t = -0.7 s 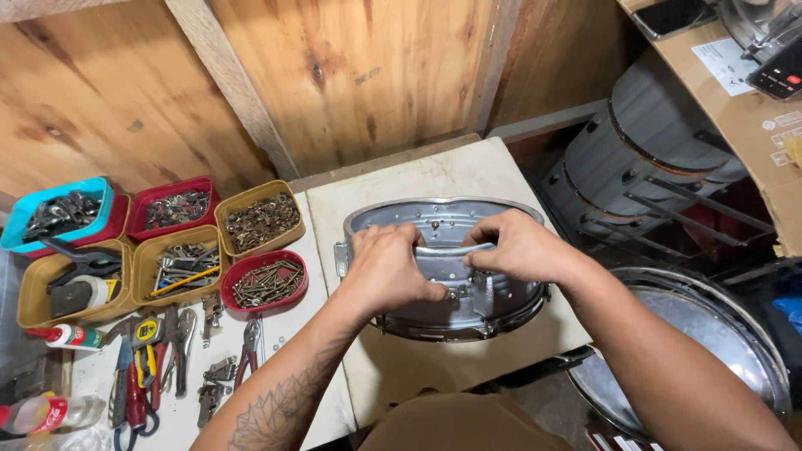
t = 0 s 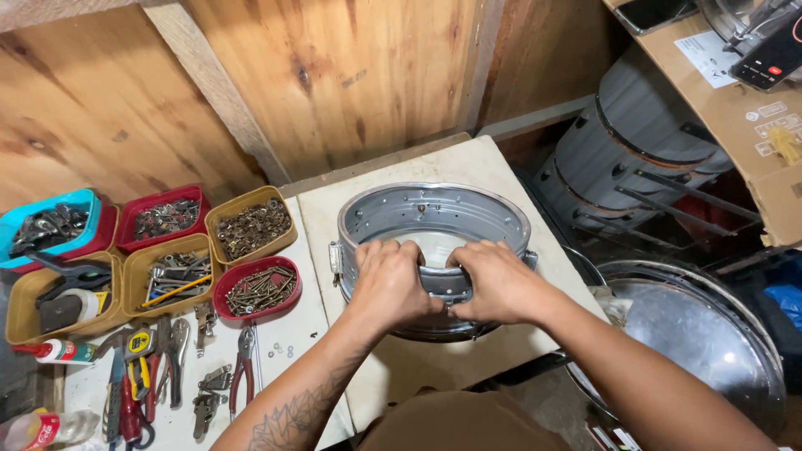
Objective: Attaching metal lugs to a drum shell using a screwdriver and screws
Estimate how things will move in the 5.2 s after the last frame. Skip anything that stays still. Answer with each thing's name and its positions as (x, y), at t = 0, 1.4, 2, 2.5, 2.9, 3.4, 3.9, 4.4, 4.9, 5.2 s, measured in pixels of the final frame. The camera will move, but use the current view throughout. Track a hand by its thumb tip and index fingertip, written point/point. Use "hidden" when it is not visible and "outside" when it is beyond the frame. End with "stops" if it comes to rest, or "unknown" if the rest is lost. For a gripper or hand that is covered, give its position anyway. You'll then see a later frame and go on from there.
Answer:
metal snare drum shell: (434, 259) (441, 282) (441, 285) stops
small metal bracket: (447, 306) (448, 323) (452, 326) (459, 320) (462, 319) (462, 319) (462, 319) (461, 321) (461, 327) (461, 328)
left hand: (441, 307)/(416, 268) (404, 329)/(399, 324) (449, 329)/(437, 312) (450, 327)/(441, 313) (451, 326)/(442, 316) (452, 324)/(442, 314) (450, 325)/(441, 313) (451, 327)/(442, 315) (450, 333)/(442, 323) (450, 334)/(442, 324)
right hand: (455, 313)/(452, 270) (460, 331)/(461, 272) (460, 331)/(462, 273) (469, 279)/(462, 279) (473, 272)/(463, 285) (472, 272)/(462, 282) (472, 274)/(461, 283) (468, 278)/(460, 286) stops

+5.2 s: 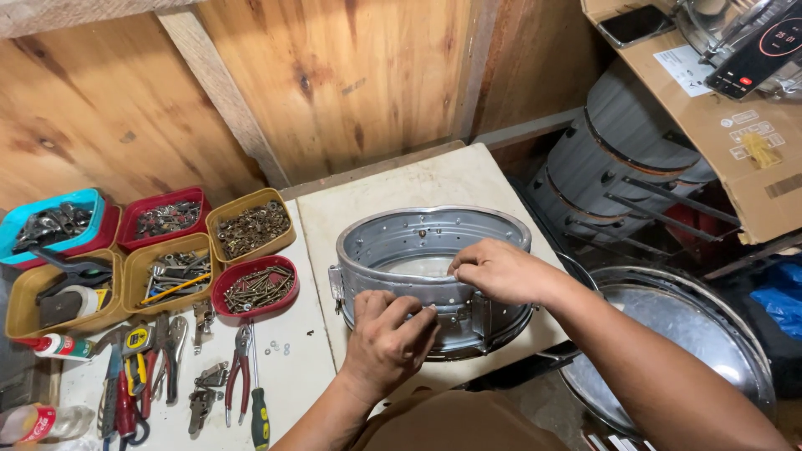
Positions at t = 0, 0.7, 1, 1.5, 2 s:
small metal bracket: (450, 313) (450, 315) (444, 317) (435, 318) (430, 306)
left hand: (440, 318)/(432, 309) (440, 319)/(434, 309) (442, 318)/(434, 311) (398, 325)/(385, 303) (340, 354)/(333, 344)
right hand: (457, 271)/(450, 281) (463, 276)/(454, 286) (445, 320)/(454, 281) (443, 323)/(461, 284) (435, 310)/(456, 274)

